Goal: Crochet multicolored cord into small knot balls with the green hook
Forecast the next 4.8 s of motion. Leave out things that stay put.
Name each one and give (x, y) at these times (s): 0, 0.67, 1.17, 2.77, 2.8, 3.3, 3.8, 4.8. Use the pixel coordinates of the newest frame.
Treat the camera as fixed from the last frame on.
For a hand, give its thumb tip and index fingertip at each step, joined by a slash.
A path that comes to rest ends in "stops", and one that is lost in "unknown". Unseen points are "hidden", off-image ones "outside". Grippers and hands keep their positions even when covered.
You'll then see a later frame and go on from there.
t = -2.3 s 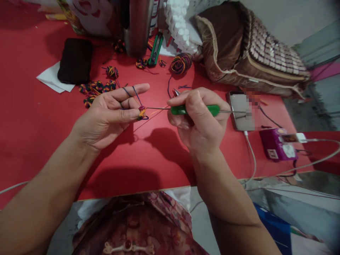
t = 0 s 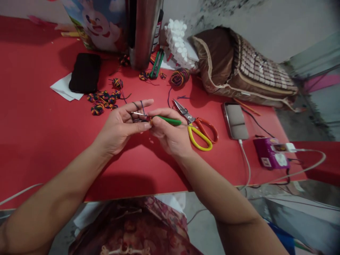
green-handled crochet hook: (167, 121) hidden hidden hidden hidden (184, 111) (176, 109) (178, 110)
multicolored crochet piece with trailing cord: (150, 122) (182, 103) (185, 105) (165, 112) (164, 112) (163, 112) (172, 114) (162, 110)
left hand: (156, 125)/(153, 103) (147, 100)/(150, 105) (126, 90)/(127, 85) (106, 78)/(113, 94) (106, 78)/(113, 94) (152, 99)/(161, 113) (148, 91)/(160, 124) (148, 99)/(149, 96)
right hand: (151, 115)/(149, 113) (184, 93)/(173, 97) (185, 95)/(177, 99) (162, 104)/(165, 104) (163, 104)/(166, 103) (167, 101)/(167, 101) (169, 97)/(171, 98) (162, 101)/(165, 101)

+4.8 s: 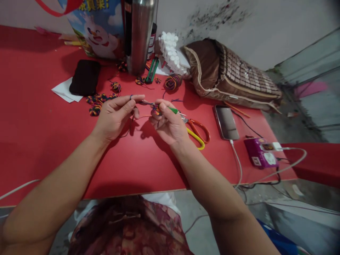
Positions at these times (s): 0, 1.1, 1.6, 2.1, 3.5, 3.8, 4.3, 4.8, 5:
green-handled crochet hook: (170, 110) (159, 116) (166, 112) (163, 112) (166, 111) (166, 111) (164, 112) (162, 115) (160, 112)
multicolored crochet piece with trailing cord: (155, 110) (151, 125) (156, 120) (157, 117) (155, 114) (155, 114) (147, 114) stops
left hand: (141, 99)/(143, 97) (142, 105)/(146, 101) (147, 113)/(144, 122) (135, 86)/(126, 118) (135, 105)/(142, 92) (131, 102)/(139, 90) (147, 109)/(142, 90) (149, 114)/(138, 87) (149, 116)/(138, 88)
right hand: (155, 102)/(158, 102) (152, 116)/(150, 116) (157, 110)/(156, 110) (155, 107)/(157, 108) (155, 106)/(156, 107) (153, 105)/(154, 106) (149, 107)/(152, 104) (153, 106)/(151, 104) (156, 94)/(151, 103)

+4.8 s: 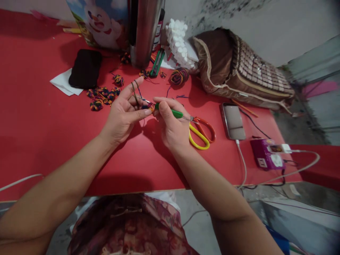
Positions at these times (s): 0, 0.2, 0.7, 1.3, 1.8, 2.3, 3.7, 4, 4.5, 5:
green-handled crochet hook: (168, 111) (165, 108) (165, 110) (165, 110) (169, 117) (173, 112) (161, 118) (152, 123) (155, 119) (161, 118)
multicolored crochet piece with trailing cord: (150, 108) (151, 107) (148, 109) (149, 114) (154, 126) (153, 121) (139, 104) stops
left hand: (154, 110)/(142, 79) (154, 112)/(142, 81) (151, 111)/(146, 82) (151, 115)/(151, 86) (156, 127)/(165, 98) (155, 122)/(159, 93) (140, 104)/(134, 86) (144, 106)/(134, 87) (143, 104)/(140, 74) (144, 104)/(140, 75)
right hand: (159, 101)/(156, 99) (162, 88)/(156, 98) (162, 84)/(158, 104) (156, 92)/(153, 104) (164, 84)/(166, 117) (174, 81)/(168, 101) (146, 110)/(138, 109) (143, 116)/(136, 103) (143, 117)/(139, 111) (148, 113)/(141, 111)

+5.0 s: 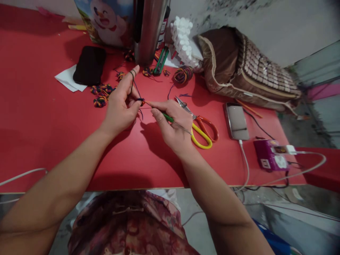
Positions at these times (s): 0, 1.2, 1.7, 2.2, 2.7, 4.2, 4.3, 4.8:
green-handled crochet hook: (165, 115) (175, 107) (176, 104) (171, 105) (168, 106) (179, 108) (180, 107) (182, 106)
multicolored crochet piece with trailing cord: (142, 102) (150, 110) (157, 102) (152, 103) (152, 102) (146, 100) (146, 100) (142, 105)
left hand: (148, 101)/(145, 71) (151, 111)/(156, 82) (158, 108)/(153, 80) (153, 104)/(149, 73) (154, 104)/(147, 76) (149, 102)/(142, 72) (148, 103)/(142, 71) (146, 108)/(148, 79)
right hand: (151, 110)/(145, 108) (166, 99)/(160, 104) (174, 92)/(162, 94) (167, 94)/(156, 97) (163, 95)/(156, 95) (173, 99)/(160, 97) (175, 100)/(165, 97) (177, 94)/(168, 101)

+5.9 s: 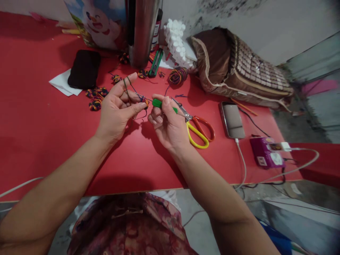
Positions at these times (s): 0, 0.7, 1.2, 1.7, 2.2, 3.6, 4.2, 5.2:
green-handled crochet hook: (164, 106) (167, 105) (171, 106) (173, 107) (174, 109) (165, 106) stops
left hand: (148, 106)/(138, 78) (147, 103)/(136, 72) (144, 104)/(131, 68) (145, 102)/(133, 66) (145, 100)/(136, 66) (150, 110)/(138, 69) (146, 104)/(130, 66) (148, 102)/(130, 59)
right hand: (163, 94)/(154, 96) (165, 91)/(156, 97) (166, 94)/(160, 98) (167, 94)/(161, 99) (167, 95)/(161, 102) (164, 93)/(156, 96) (164, 95)/(158, 99) (165, 95)/(158, 98)

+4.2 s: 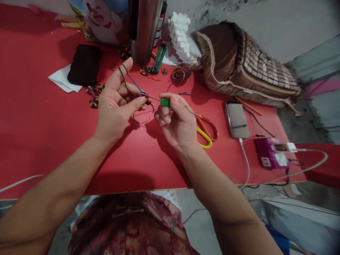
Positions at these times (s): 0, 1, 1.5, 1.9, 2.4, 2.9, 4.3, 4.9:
green-handled crochet hook: (171, 105) (172, 104) (170, 104) (167, 105) (170, 105) (175, 103) (177, 109) (168, 116)
multicolored crochet piece with trailing cord: (147, 99) (148, 100) (151, 101) (154, 104) (152, 105) (158, 105) (156, 105) (151, 107)
left hand: (149, 102)/(133, 60) (151, 100)/(132, 54) (153, 104)/(127, 46) unknown
right hand: (168, 92)/(161, 96) (169, 92)/(162, 96) (168, 88)/(161, 95) (167, 90)/(159, 96) (161, 97)/(158, 97) (164, 94)/(163, 94) (159, 101)/(159, 97) (159, 110)/(148, 99)

